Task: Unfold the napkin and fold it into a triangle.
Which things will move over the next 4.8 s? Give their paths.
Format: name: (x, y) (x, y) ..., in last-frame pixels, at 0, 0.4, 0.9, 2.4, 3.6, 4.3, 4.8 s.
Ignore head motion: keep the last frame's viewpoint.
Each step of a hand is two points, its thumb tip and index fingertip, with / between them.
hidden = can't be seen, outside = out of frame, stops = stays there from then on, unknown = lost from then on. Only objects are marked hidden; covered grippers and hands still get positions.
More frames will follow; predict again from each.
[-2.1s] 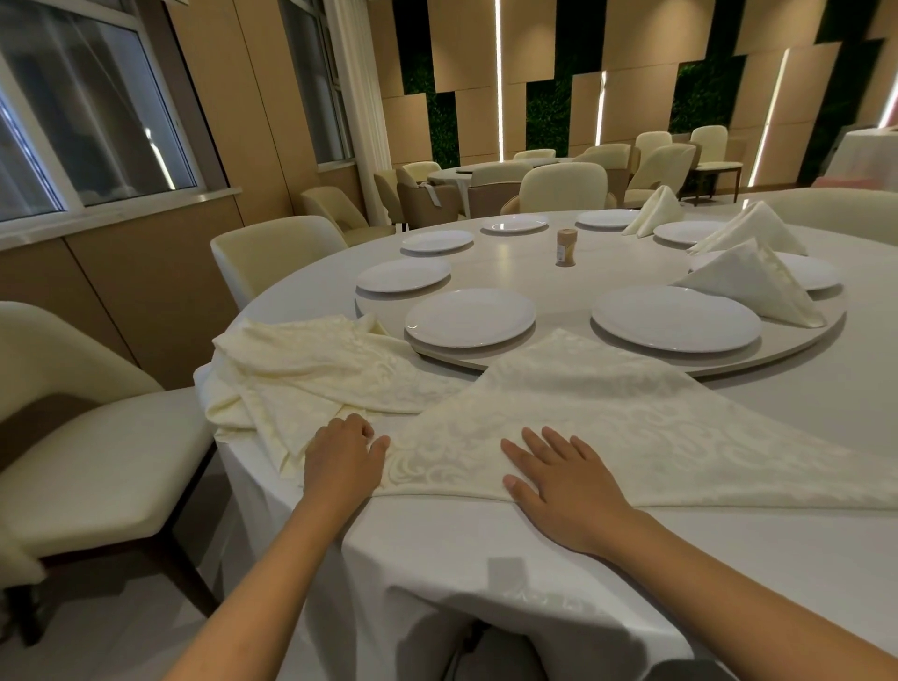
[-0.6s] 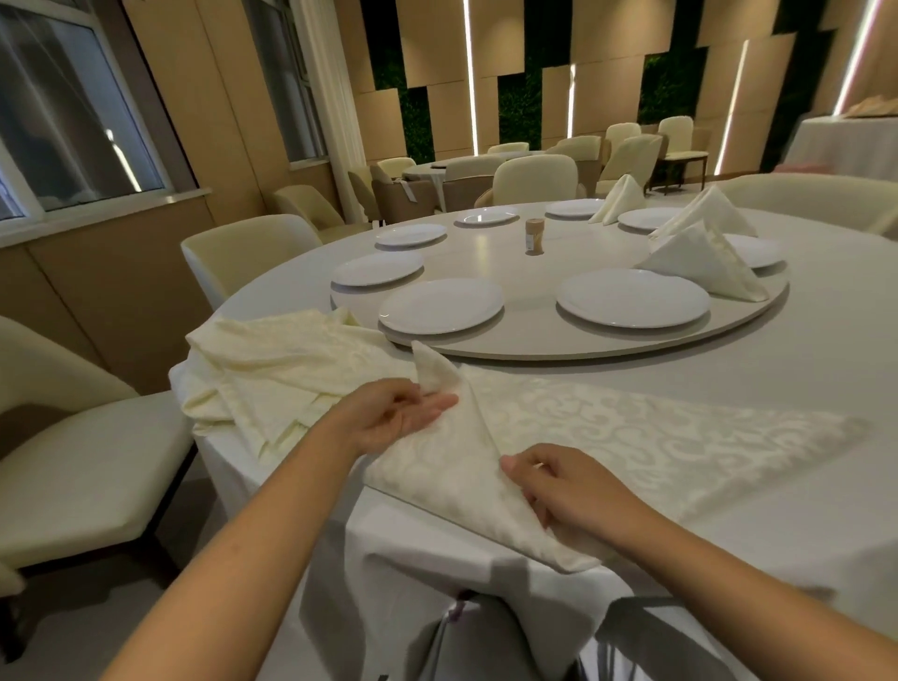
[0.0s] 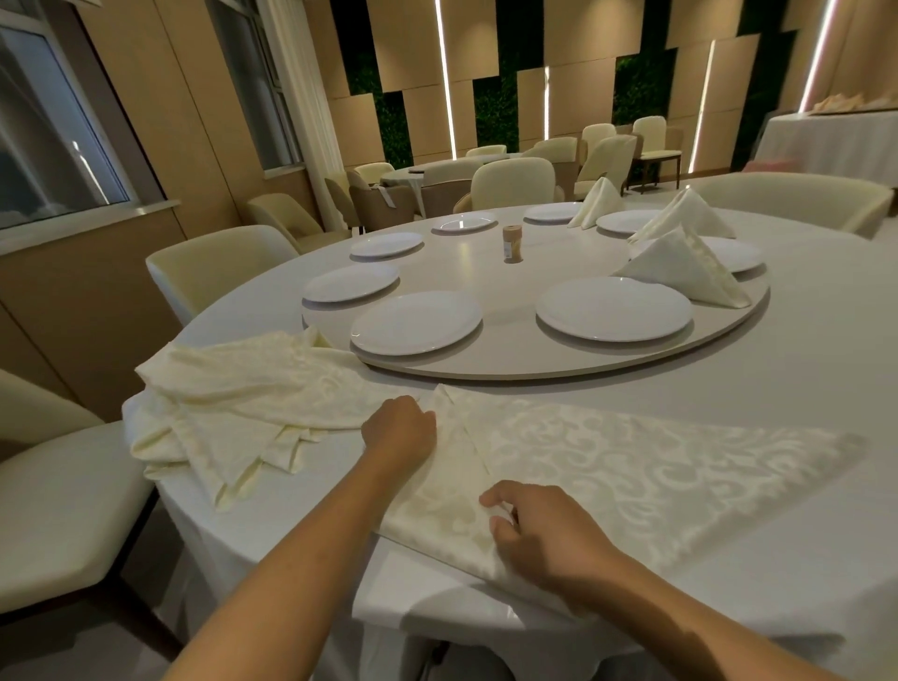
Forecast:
cream patterned cloth napkin: (568, 477) (567, 473) (571, 473) (562, 481) (562, 476) (570, 500) (524, 507)
left hand: (424, 406)/(411, 416) (423, 402)/(405, 412) (430, 402)/(406, 413) (440, 479)/(450, 438) (483, 494)/(482, 449) (597, 613)/(578, 604) (576, 609)/(539, 598)
right hand: (493, 499)/(474, 479) (497, 490)/(474, 479) (498, 491)/(475, 479) (483, 539)/(483, 475) (494, 541)/(493, 475) (626, 612)/(607, 585) (577, 546)/(578, 557)

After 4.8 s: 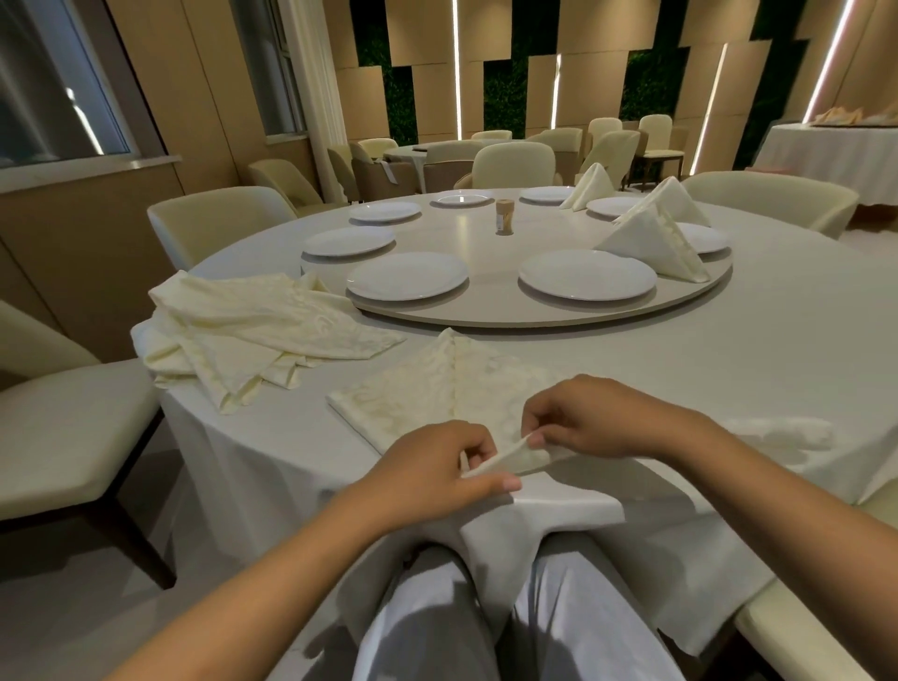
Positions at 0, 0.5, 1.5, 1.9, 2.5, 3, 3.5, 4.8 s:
cream patterned cloth napkin: (484, 404) (477, 395) (458, 422) (459, 424) (456, 426) (458, 431) (456, 431) (450, 414)
left hand: (517, 478)/(490, 473) (474, 437)/(460, 455) (470, 376)/(459, 360) (467, 378)/(463, 348) (463, 380)/(461, 369) (470, 386)/(467, 388) (461, 360)/(461, 339) (495, 451)/(484, 396)
right hand: (525, 437)/(524, 445) (513, 373)/(517, 368) (488, 365)/(489, 336) (477, 347)/(466, 325) (475, 355)/(464, 336) (481, 363)/(467, 351) (481, 366)/(465, 351) (533, 406)/(540, 369)

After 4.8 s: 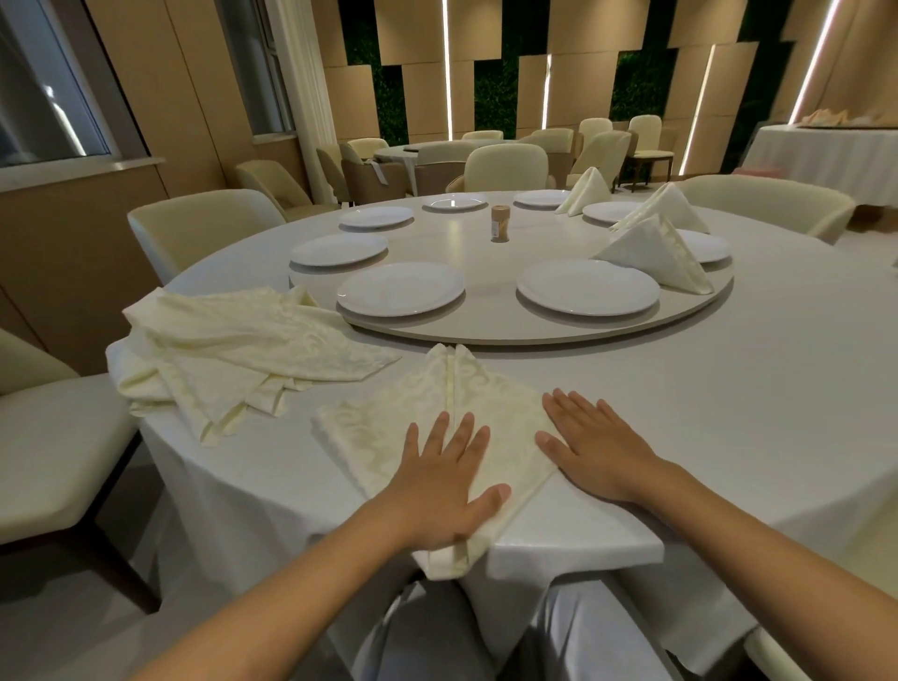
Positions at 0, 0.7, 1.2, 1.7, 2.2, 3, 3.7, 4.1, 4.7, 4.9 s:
cream patterned cloth napkin: (449, 442) (452, 447) (450, 425) (449, 419) (480, 436) (475, 479) (475, 484) (471, 476) (481, 484) (479, 486)
left hand: (499, 485)/(485, 423) (396, 514)/(416, 501) (412, 486)/(391, 503) (406, 457)/(396, 477) (434, 352)/(454, 356) (448, 384)/(432, 359) (412, 427)/(397, 388) (409, 423)/(398, 384) (492, 391)/(501, 364) (491, 391)/(501, 364)
right hand: (537, 434)/(543, 391) (505, 513)/(488, 501) (505, 441)/(502, 457) (509, 446)/(513, 468) (515, 334)/(500, 353) (502, 368)/(505, 358) (465, 380)/(446, 363) (480, 366)/(465, 344) (513, 399)/(518, 367) (542, 417)/(552, 381)

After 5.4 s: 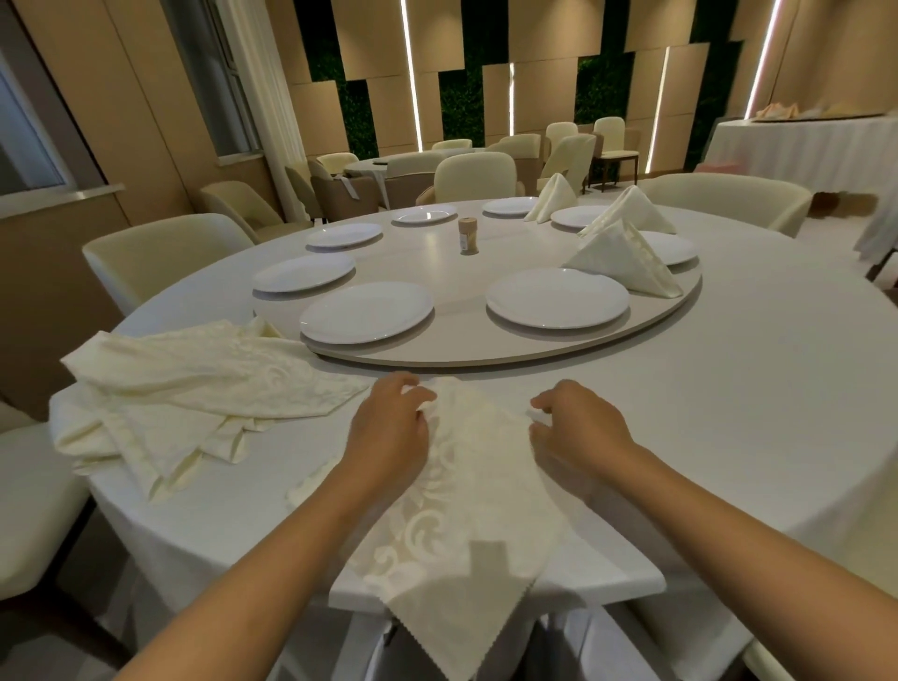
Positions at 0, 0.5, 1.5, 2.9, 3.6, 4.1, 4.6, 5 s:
cream patterned cloth napkin: (460, 508) (456, 499) (453, 473) stops
left hand: (419, 403)/(432, 384) (386, 444)/(367, 436) (370, 475)/(382, 479) (503, 489)/(485, 422) (419, 407)/(416, 375) (406, 456)/(383, 413) (412, 433)/(412, 408) (431, 434)/(417, 425)
right hand: (532, 416)/(531, 397) (529, 432)/(533, 434) (523, 447)/(517, 437) (501, 432)/(488, 400) (475, 413)/(460, 381) (424, 453)/(407, 422) (469, 409)/(461, 390) (464, 424)/(472, 420)

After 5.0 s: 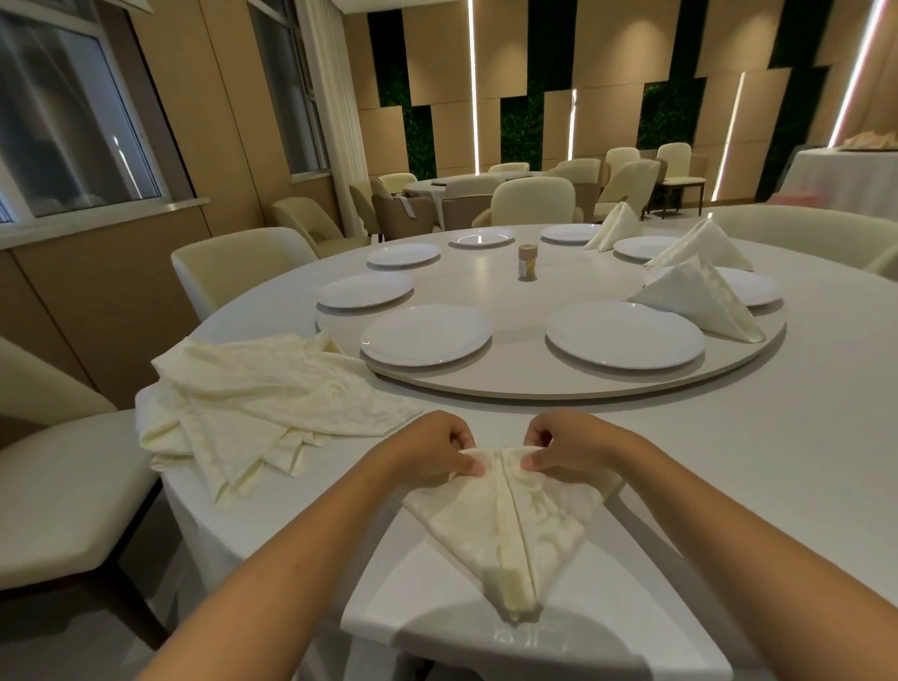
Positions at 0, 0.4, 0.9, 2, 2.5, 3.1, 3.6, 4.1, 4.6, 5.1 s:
cream patterned cloth napkin: (508, 513) (496, 362) (484, 527) (471, 535) (438, 519) (434, 527) (431, 533) (413, 526) (424, 509) (478, 523)
left hand: (486, 469)/(472, 458) (475, 336)/(469, 328) (474, 598)/(484, 541) (462, 563)/(427, 606) (407, 513)/(385, 475) (469, 530)/(467, 465) (414, 516)/(400, 456) (430, 599)/(446, 537) (431, 519)/(422, 535) (454, 484)/(446, 479)
right hand: (520, 461)/(528, 458) (518, 335)/(526, 334) (499, 579)/(502, 565) (492, 464)/(470, 473) (499, 501)/(492, 511) (489, 500)/(478, 467) (480, 534)/(467, 479) (478, 531)/(464, 477) (462, 520)/(455, 521) (514, 484)/(512, 483)

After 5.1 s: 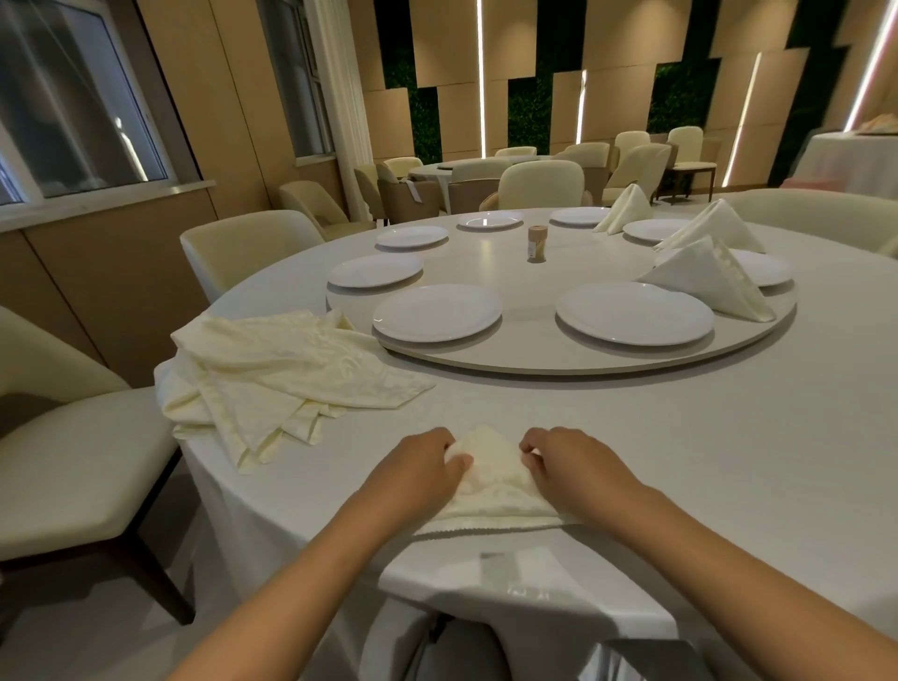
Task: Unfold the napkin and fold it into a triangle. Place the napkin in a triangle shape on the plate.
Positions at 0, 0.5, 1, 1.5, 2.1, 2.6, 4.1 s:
cream patterned cloth napkin: (491, 489) (493, 501) (481, 500) (507, 496) (559, 329) (534, 308) (536, 314)
left hand: (469, 450)/(460, 447) (505, 483)/(494, 428) (446, 500)/(439, 450) (469, 466)/(457, 461) (535, 294)/(543, 294) (542, 259)/(539, 269) (508, 355)/(489, 337)
right hand: (527, 451)/(524, 451) (515, 482)/(498, 435) (518, 479)/(507, 434) (546, 486)/(559, 489) (566, 337)/(581, 328) (532, 303)/(543, 297) (545, 359)/(559, 323)

